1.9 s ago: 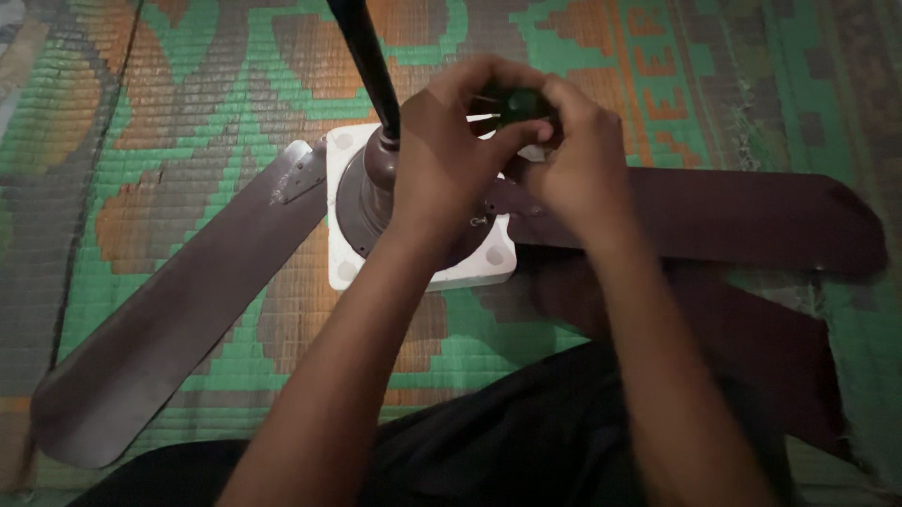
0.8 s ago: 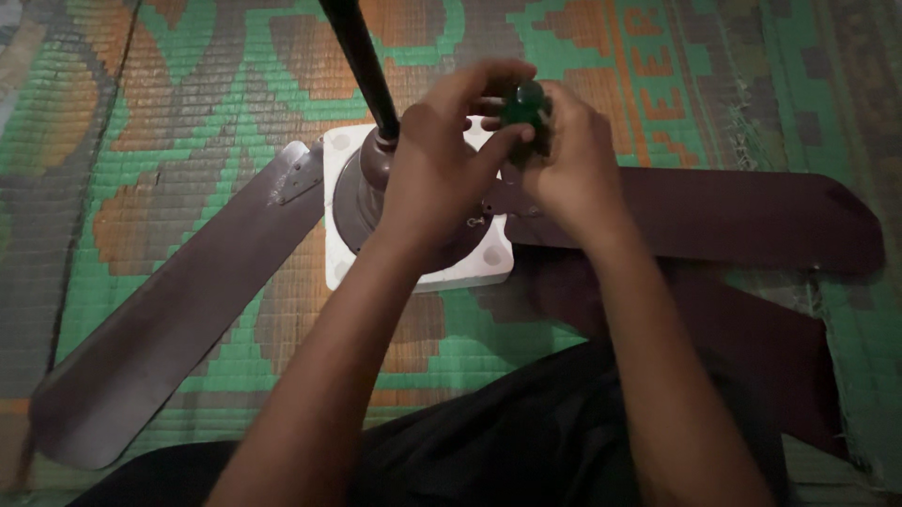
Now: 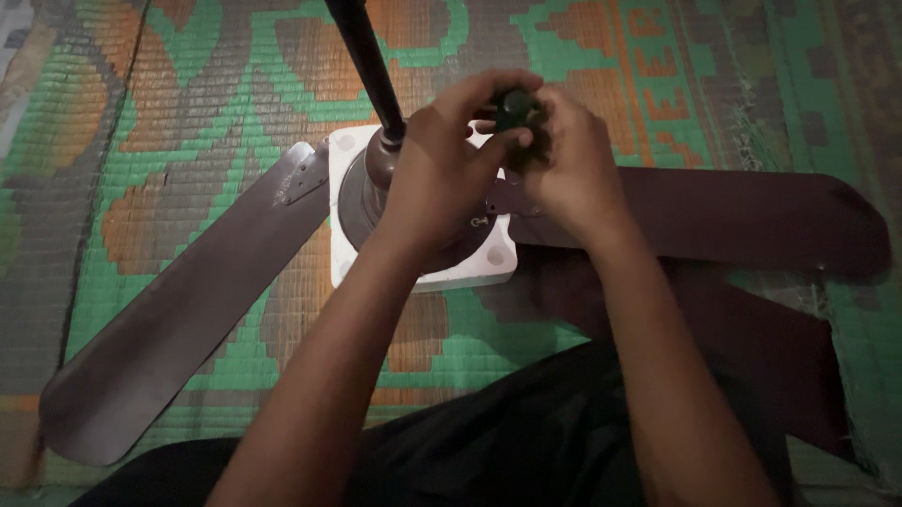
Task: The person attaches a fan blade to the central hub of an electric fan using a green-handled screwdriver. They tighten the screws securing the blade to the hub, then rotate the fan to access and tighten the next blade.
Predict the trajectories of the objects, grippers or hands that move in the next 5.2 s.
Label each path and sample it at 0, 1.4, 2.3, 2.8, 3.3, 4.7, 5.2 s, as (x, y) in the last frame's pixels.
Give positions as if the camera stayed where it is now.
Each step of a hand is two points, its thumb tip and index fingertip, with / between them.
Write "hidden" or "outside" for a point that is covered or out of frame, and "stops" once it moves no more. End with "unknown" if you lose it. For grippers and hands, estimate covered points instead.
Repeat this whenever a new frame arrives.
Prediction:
green-handled screwdriver: (516, 114) (524, 112) (522, 118) (515, 107) (480, 92) (470, 105) (471, 109)
left hand: (532, 135)/(535, 72) (532, 132)/(536, 67) (539, 130)/(518, 76) (529, 121)/(515, 69) (502, 99)/(485, 53) (491, 119)/(471, 74) (490, 120)/(467, 75)
right hand: (499, 149)/(506, 103) (516, 146)/(509, 126) (527, 164)/(508, 87) (512, 150)/(513, 71) (499, 192)/(495, 170) (495, 184)/(507, 179) (488, 195)/(498, 182)

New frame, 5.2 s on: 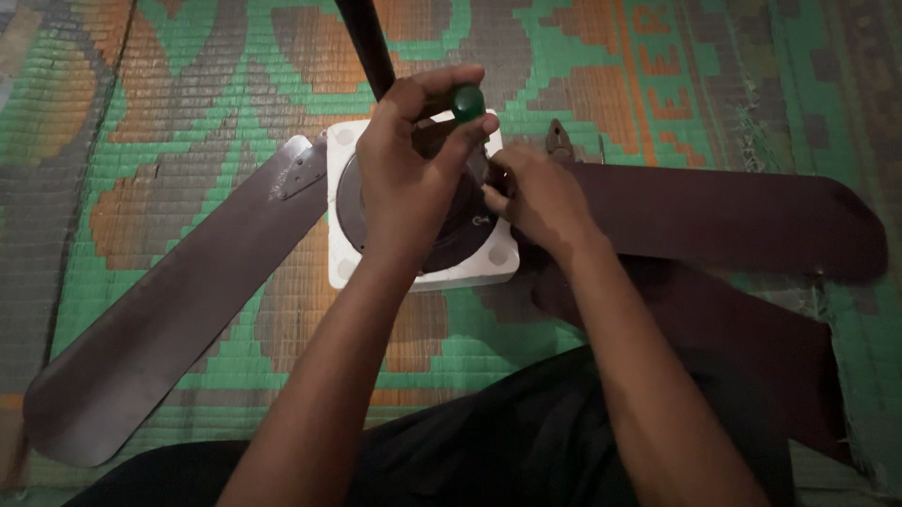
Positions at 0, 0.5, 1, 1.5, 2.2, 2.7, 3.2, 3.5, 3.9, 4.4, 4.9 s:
green-handled screwdriver: (469, 110) (467, 113) (487, 120) (511, 103) (550, 104) (542, 117) (523, 204) (527, 228) (556, 194) (573, 161) (570, 155)
dark brown fan blade: (698, 218) (698, 218) (698, 218) (698, 218) (698, 218) (698, 218) (698, 218) (698, 218) (689, 219) (700, 207) (703, 200)
left hand: (488, 121)/(466, 76) (490, 122)/(469, 80) (505, 132)/(490, 79) (520, 123)/(494, 43) (336, 237)/(336, 226) (368, 246)/(349, 278) (358, 238)/(344, 268) stops
right hand: (486, 195)/(496, 182) (491, 186)/(491, 170) (485, 155)/(497, 111) (499, 141)/(510, 127) (502, 133)/(524, 109) (510, 145)/(530, 145) (505, 218)/(533, 231) (513, 253)/(541, 253) (552, 267)/(581, 199) (566, 222)/(594, 179) (554, 191)/(585, 176)

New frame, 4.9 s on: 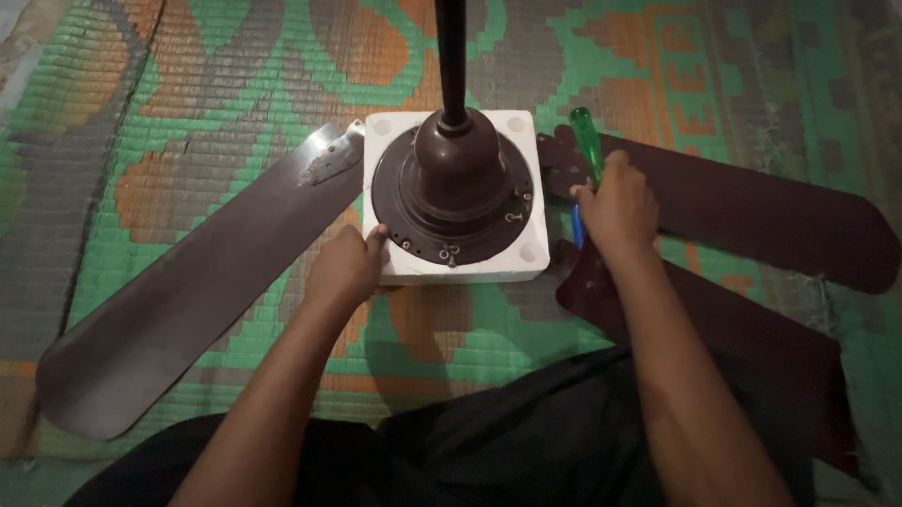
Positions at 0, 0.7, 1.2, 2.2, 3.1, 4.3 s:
green-handled screwdriver: (592, 155) (553, 184) (557, 187) (575, 119) (556, 131) (544, 112)
left hand: (383, 227)/(363, 255) (383, 226)/(364, 256) (386, 228)/(364, 254) (415, 158)/(396, 124) (474, 182)/(499, 151) (581, 115)/(580, 80)
right hand: (574, 189)/(605, 176) (525, 217)/(558, 214) (526, 214)/(557, 213) (548, 144)/(558, 120) (536, 149)/(549, 123) (542, 155)/(537, 143)

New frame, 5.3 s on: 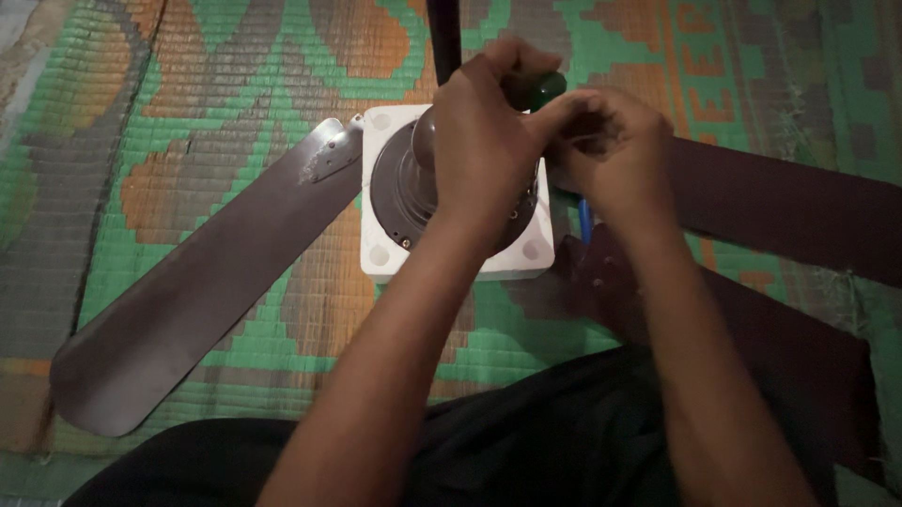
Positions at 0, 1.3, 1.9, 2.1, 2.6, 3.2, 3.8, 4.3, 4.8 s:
green-handled screwdriver: (540, 96) (555, 111) (557, 101) (559, 101) (564, 100) (597, 98) (601, 122) (581, 144) (567, 166)
left hand: (589, 95)/(547, 65) (565, 114)/(579, 61) (574, 112)/(579, 57) (575, 110)/(578, 53) (580, 114)/(588, 53) (405, 215)/(405, 194) (389, 244)/(364, 232) (384, 251)/(368, 222) (380, 253)/(368, 225)
right hand: (544, 133)/(554, 112) (551, 135)/(562, 124) (552, 138)/(570, 133) (554, 139)/(573, 133) (553, 129)/(574, 114) (586, 100)/(620, 78) (591, 106)/(612, 107) (554, 157)/(572, 146) (542, 184)/(562, 175)

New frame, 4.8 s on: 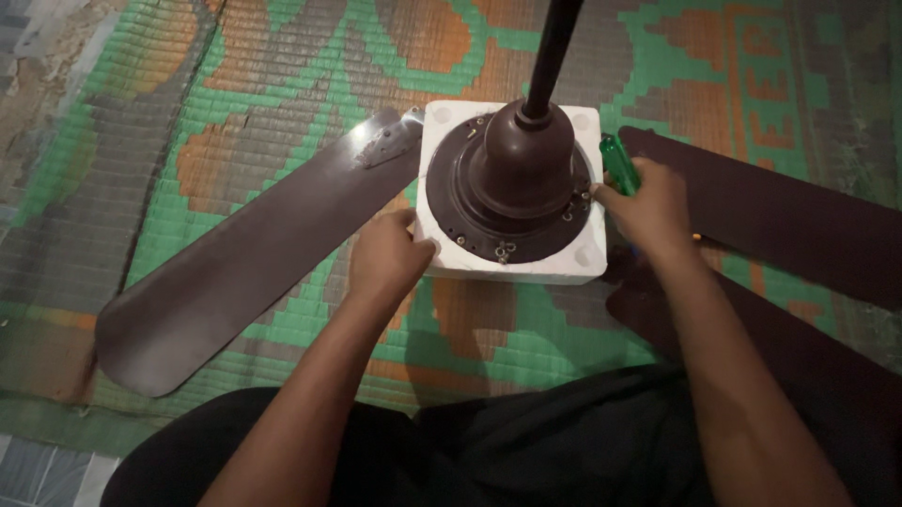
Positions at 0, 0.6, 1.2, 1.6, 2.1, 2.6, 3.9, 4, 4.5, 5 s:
green-handled screwdriver: (622, 175) (624, 173) (639, 188) (627, 186) hidden hidden (615, 217) stops
dark brown fan blade: (772, 217) (772, 217) (772, 217) (772, 217) (772, 217) (781, 212) (825, 211) (828, 204) (820, 213) (829, 220)
right hand: (593, 190)/(613, 183) (598, 189)/(613, 187) (626, 178)/(640, 174) (618, 183)/(633, 178) (666, 200)/(686, 157) (617, 215)/(664, 133) (670, 196)/(668, 153) (678, 183)/(674, 147) (662, 203)/(650, 165) (648, 221)/(637, 176)

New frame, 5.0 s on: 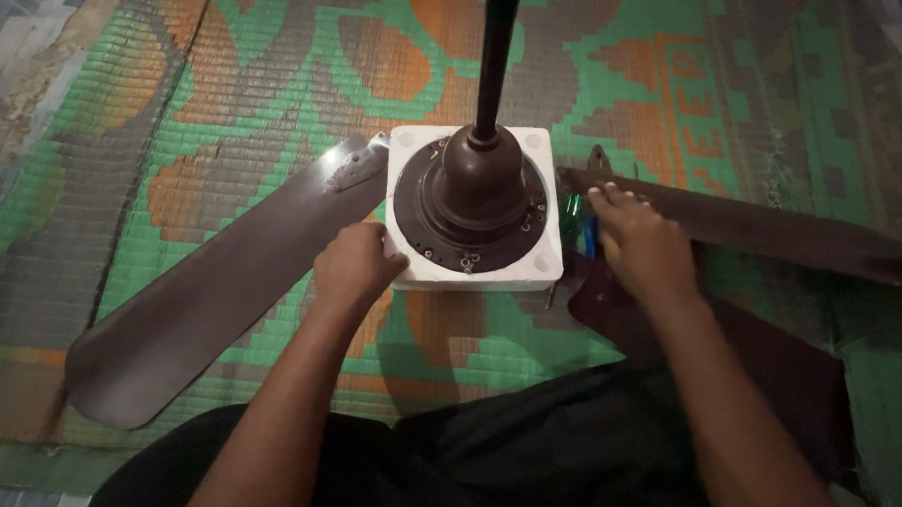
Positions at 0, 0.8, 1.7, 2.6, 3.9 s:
dark brown fan blade: (733, 223) (719, 238) (718, 241) (713, 233) (715, 220)
right hand: (604, 231)/(592, 190) (590, 259)/(564, 224) (607, 253)/(570, 190) (585, 238)/(566, 189) (574, 241)/(566, 187)

